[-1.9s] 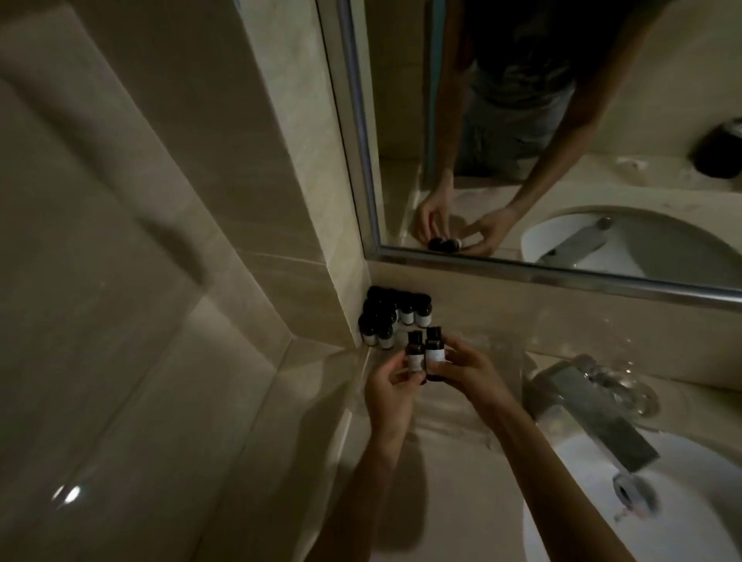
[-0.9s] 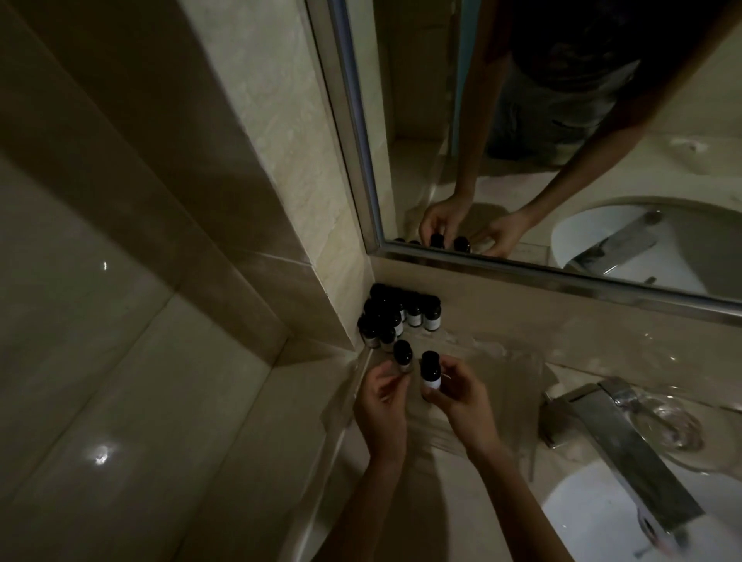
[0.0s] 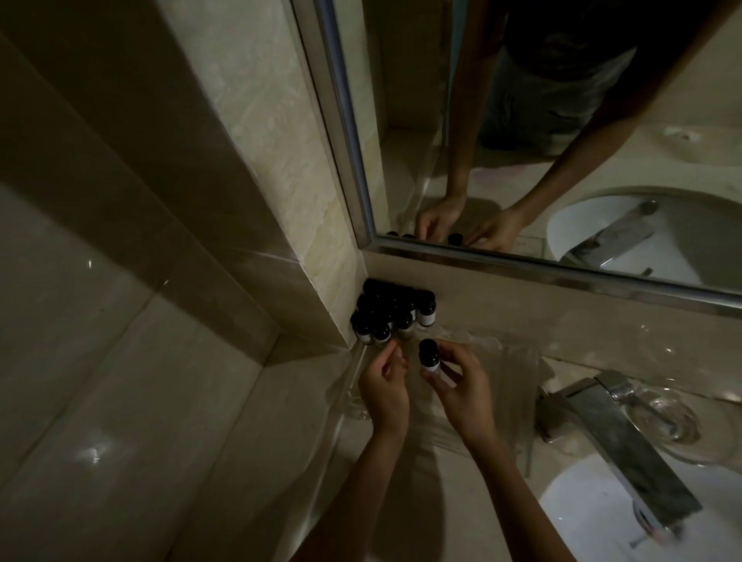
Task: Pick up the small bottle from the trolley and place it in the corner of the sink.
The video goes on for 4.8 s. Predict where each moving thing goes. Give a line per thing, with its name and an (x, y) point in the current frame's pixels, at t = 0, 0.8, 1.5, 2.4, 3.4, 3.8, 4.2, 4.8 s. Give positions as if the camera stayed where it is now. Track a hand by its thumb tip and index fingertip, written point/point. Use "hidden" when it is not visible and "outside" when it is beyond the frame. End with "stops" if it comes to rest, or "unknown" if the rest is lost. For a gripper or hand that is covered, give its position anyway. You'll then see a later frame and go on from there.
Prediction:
small dark bottle with white label: (429, 356) (403, 337) (402, 340) (402, 340) (402, 340) (402, 340) (402, 340) hidden
left hand: (395, 357)/(391, 340) (390, 359)/(390, 346) (384, 361)/(385, 347) (383, 421)/(383, 397) outside outside outside unknown
right hand: (422, 370)/(428, 344) (401, 345)/(417, 323) (401, 351)/(417, 323) (440, 428)/(444, 416) outside outside outside unknown

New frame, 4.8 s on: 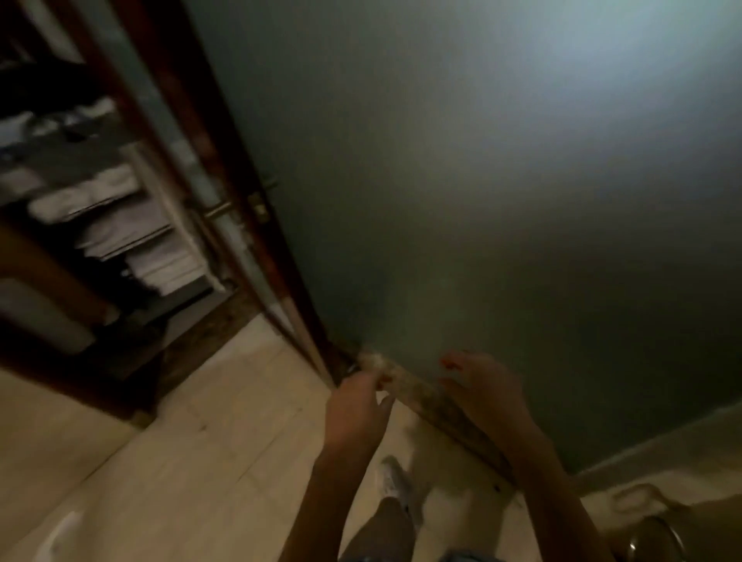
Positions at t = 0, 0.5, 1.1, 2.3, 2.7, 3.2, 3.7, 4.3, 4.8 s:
left hand: (395, 386)/(392, 370) (154, 392)/(152, 371) outside (18, 221)/(20, 213) (34, 211)/(38, 207) (32, 156)/(34, 150) (36, 142)/(37, 137) (50, 131)/(53, 128) (53, 135)/(54, 129)
right hand: (437, 373)/(435, 359) (180, 360)/(176, 345) (2, 334)/outside (36, 206)/(36, 205) (53, 197)/(53, 196) (52, 151)/(48, 148) (62, 133)/(61, 130) (68, 132)/(65, 131) (70, 145)/(76, 145)

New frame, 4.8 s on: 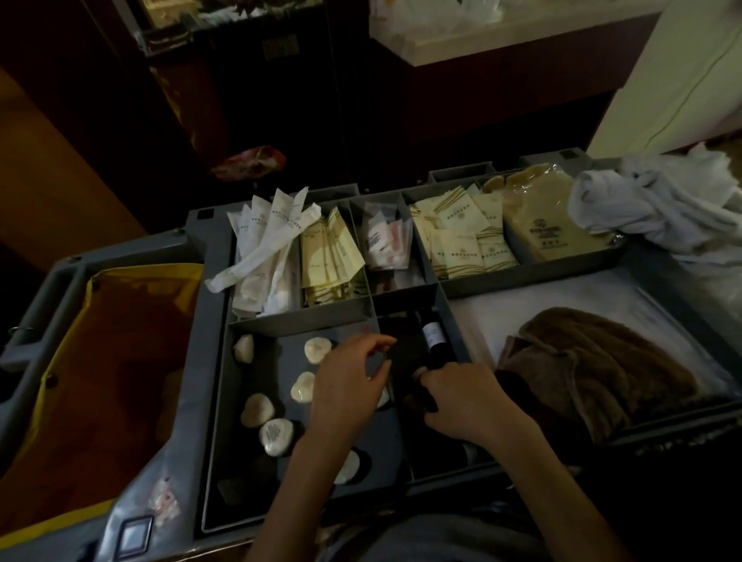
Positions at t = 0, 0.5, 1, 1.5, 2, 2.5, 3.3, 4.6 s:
small dark bottle with cream label: (418, 375) (412, 365) (407, 365) (374, 354) (361, 364) (361, 365) (365, 364) outside
left hand: (389, 357)/(394, 337) (382, 367)/(391, 345) (422, 393)/(412, 351) (380, 366)/(386, 369) (371, 385)/(371, 378) (373, 388)/(368, 374) (374, 387)/(368, 370) unknown
right hand: (416, 398)/(418, 377) (408, 379)/(409, 352) (402, 367)/(403, 327) (416, 344)/(416, 326) (432, 374)/(403, 361) (427, 373)/(409, 353) (407, 359)/(399, 342) unknown

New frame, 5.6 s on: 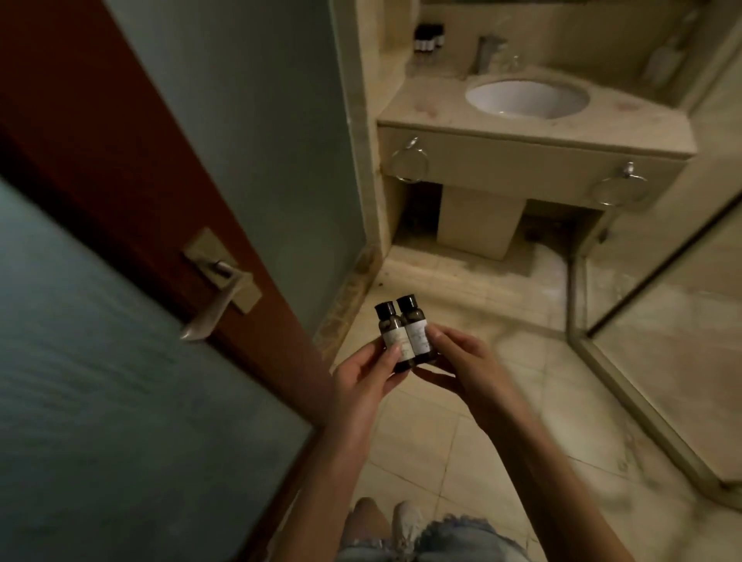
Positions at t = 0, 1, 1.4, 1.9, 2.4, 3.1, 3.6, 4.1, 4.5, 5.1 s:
small dark bottle with cream label: (395, 337) (519, 136) (504, 121) (485, 78) (483, 48) (445, 27) (437, 36) (440, 42) (442, 47) (441, 32)
small dark bottle with white label: (417, 330) (537, 134) (520, 120) (498, 74) (494, 42) (453, 21) (444, 30) (446, 33) stops
left hand: (400, 348)/(407, 332) (521, 145)/(519, 131) (507, 131)/(505, 116) (488, 82)/(487, 81) (486, 50)/(483, 49) (444, 34)/(444, 26) (437, 40)/(435, 37) (440, 50)/(439, 42) (441, 53)/(439, 47) (444, 37)/(447, 36)
right hand: (427, 330)/(410, 326) (539, 139)/(532, 143) (521, 126)/(514, 129) (498, 81)/(492, 83) (494, 46)/(487, 52) (452, 25)/(450, 29) (443, 33)/(443, 38) (444, 39)/(446, 38) (446, 46)/(449, 41) (445, 42)/(446, 45)

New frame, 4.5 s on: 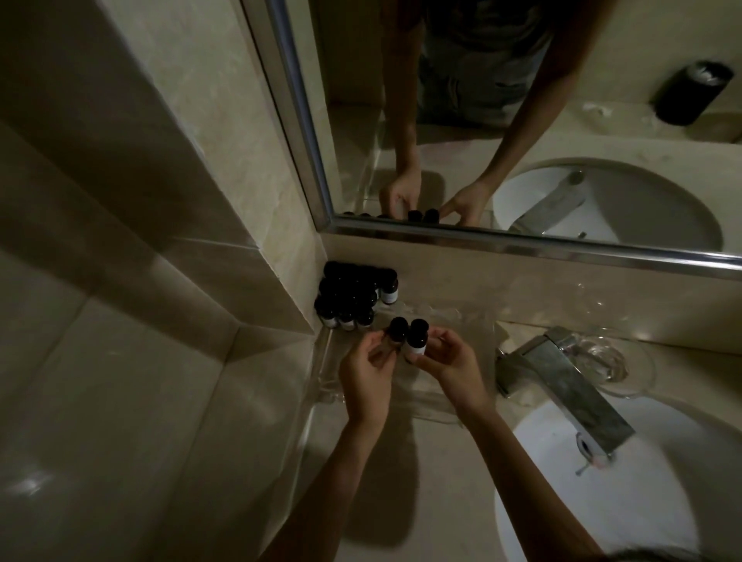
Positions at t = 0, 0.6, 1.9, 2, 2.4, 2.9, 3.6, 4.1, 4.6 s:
small dark bottle with cream label: (395, 335) (391, 320) hidden hidden hidden hidden hidden hidden hidden
small dark bottle with white label: (415, 340) (419, 343) (384, 321) (384, 320) (383, 321) (388, 326) stops
left hand: (396, 355)/(389, 334) (403, 347)/(409, 331) (384, 364)/(381, 337) (384, 358)/(380, 332) (378, 357)/(376, 332) (363, 382)/(361, 364) outside/(404, 528) outside outside
right hand: (410, 359)/(417, 337) (408, 359)/(409, 339) (385, 335)/(392, 322) (384, 330)/(390, 320) (382, 330)/(390, 320) (417, 373)/(423, 366) outside/(543, 539) outside outside

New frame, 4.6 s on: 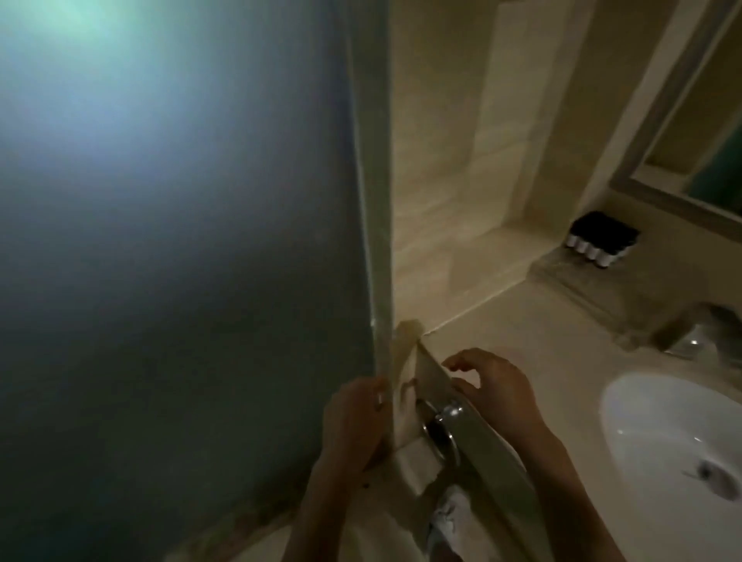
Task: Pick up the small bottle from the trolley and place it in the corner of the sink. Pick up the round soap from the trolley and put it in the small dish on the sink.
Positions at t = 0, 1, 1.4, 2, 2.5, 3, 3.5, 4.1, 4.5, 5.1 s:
left hand: (386, 390)/(390, 377) outside unknown
right hand: (449, 380)/(444, 370) outside outside unknown

